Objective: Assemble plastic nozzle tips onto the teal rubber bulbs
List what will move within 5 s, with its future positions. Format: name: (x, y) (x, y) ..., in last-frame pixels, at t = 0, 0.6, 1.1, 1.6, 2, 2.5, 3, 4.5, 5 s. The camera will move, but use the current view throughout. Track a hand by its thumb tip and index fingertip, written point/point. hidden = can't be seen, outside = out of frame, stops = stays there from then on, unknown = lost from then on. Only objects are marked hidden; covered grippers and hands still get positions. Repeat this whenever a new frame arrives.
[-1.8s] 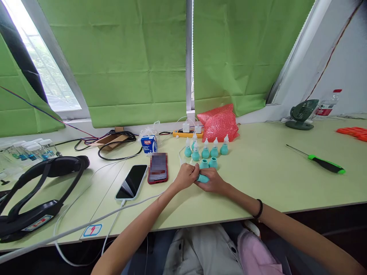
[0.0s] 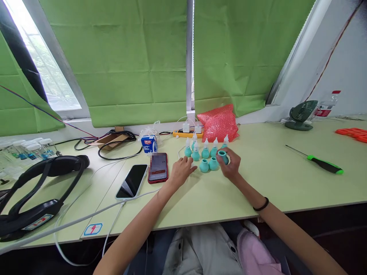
teal rubber bulb: (188, 152) (188, 152) (188, 152) (189, 153) (201, 148) (214, 165) (218, 157) (193, 176) (191, 178)
white nozzle tip: (188, 141) (188, 141) (188, 141) (190, 139) (193, 137) (197, 151) (190, 161) hidden hidden
clear plastic connector: hidden hidden hidden hidden (196, 141) (204, 156) (208, 153) (194, 168) (192, 168)
left hand: (195, 167)/(192, 164) (194, 171)/(196, 168) (195, 166)/(195, 162) (191, 137)/(187, 133) (196, 136)/(197, 133) (201, 150)/(203, 150) (194, 162)/(196, 158) (196, 166)/(196, 171) (193, 166)/(193, 172)
right hand: (218, 156)/(217, 156) (219, 152)/(219, 153) (220, 155)/(220, 156) (218, 152)/(220, 153) (209, 161)/(212, 149) (207, 164)/(206, 156) (212, 158)/(213, 150) (196, 174)/(199, 174) (197, 170)/(196, 170)

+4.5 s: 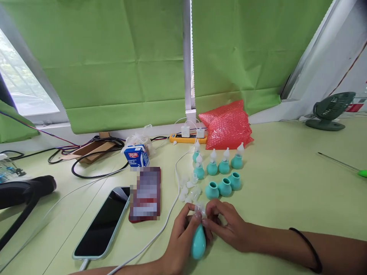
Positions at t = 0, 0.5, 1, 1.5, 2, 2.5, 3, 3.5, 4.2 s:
teal rubber bulb: (198, 242) (195, 243) (197, 243) (198, 245) (193, 234) (194, 232) (205, 242) (207, 241) (208, 244)
clear plastic connector: (200, 212) (195, 210) (196, 209) (198, 212) (191, 204) (195, 204) (205, 215) (216, 228) (218, 229)
left hand: (202, 211)/(202, 216) (197, 208)/(197, 217) (198, 210)/(193, 218) (199, 213)/(198, 220) (190, 205)/(195, 216) (199, 216)/(200, 216) (214, 248)/(217, 245) (218, 245)/(223, 239) (220, 246)/(223, 245)
right hand: (203, 222)/(208, 221) (204, 215)/(202, 215) (205, 217)/(201, 215) (209, 220)/(207, 222) (213, 217)/(211, 219) (206, 206)/(202, 204) (207, 225)/(223, 237) (204, 218)/(222, 232) (208, 223)/(226, 231)

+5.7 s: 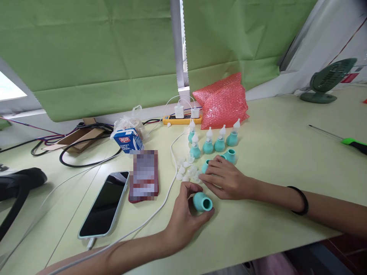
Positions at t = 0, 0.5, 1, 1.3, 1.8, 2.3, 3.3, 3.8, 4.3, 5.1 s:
teal rubber bulb: (202, 202) (230, 195) (245, 150) (239, 151) stops
teal rubber bulb: (232, 139) (232, 139) (232, 139) (232, 139) (232, 139) (215, 165) (195, 207) (196, 210) (193, 212) (197, 209)
white nozzle tip: (237, 125) (237, 125) (237, 125) (237, 125) (238, 122) (251, 140) (199, 163) hidden hidden hidden
clear plastic connector: (235, 131) (235, 131) (235, 131) (235, 131) (235, 130) (235, 153) (204, 190) (195, 184) (194, 185) (214, 196)
left hand: (211, 209)/(199, 193) (208, 210)/(206, 191) (201, 207)/(206, 193) (201, 210)/(209, 199) (201, 212)/(212, 205) (208, 212)/(198, 185) (205, 201)/(203, 193) (193, 188)/(199, 192) (192, 189)/(199, 195) (212, 207)/(208, 209)
right hand: (206, 181)/(200, 180) (230, 194)/(225, 193) (249, 148)/(242, 148) (243, 150)/(234, 148) (233, 126)/(236, 123) (236, 148)/(240, 148) (202, 168)/(198, 163) (204, 188)/(203, 184) (203, 191)/(199, 188) (200, 199)/(216, 207)

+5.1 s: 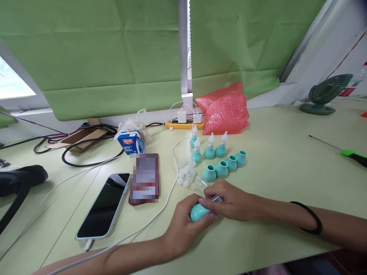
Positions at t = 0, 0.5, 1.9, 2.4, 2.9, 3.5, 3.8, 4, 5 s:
teal rubber bulb: (200, 212) (216, 250) (222, 193) (237, 145) (237, 148) stops
clear plastic connector: (216, 200) (224, 200) (199, 194) (213, 197) (229, 210) (249, 226) (207, 212) (204, 206) (194, 192)
left hand: (214, 212)/(209, 213) (227, 259)/(227, 249) (199, 193)/(200, 193) (204, 200)/(204, 204) (204, 207)/(208, 200) (206, 209)/(208, 204) (213, 222)/(209, 201) (204, 214)/(206, 202) (200, 195)/(196, 196)
right hand: (202, 203)/(217, 212) (207, 186)/(227, 202) (235, 197)/(236, 194) (240, 143)/(245, 144) (244, 234)/(226, 198) (238, 210)/(246, 216) (206, 196)/(210, 201) (202, 191)/(208, 201) (206, 196)/(199, 191)

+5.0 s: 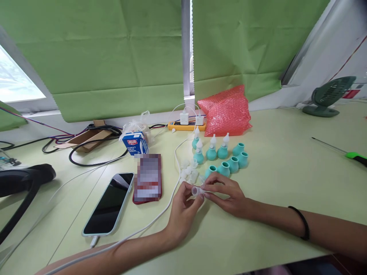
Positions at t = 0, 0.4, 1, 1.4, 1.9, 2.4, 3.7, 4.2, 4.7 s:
right hand: (208, 194)/(201, 190) (207, 193)/(205, 193) (208, 193)/(205, 195) (209, 196)/(208, 198) (209, 195)/(210, 198) (209, 195)/(208, 196) (210, 195)/(210, 199) stops

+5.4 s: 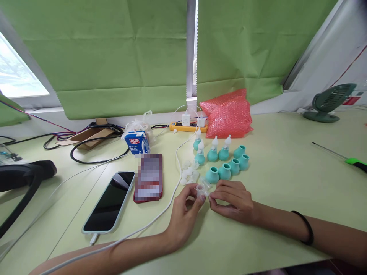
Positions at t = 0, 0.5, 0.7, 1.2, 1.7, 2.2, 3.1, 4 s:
right hand: (211, 197)/(212, 201) (210, 199)/(205, 193) (209, 197)/(207, 197) (210, 197)/(208, 198) (211, 198)/(209, 199) (212, 197)/(212, 200) (211, 196)/(211, 200) (209, 206)/(201, 187)

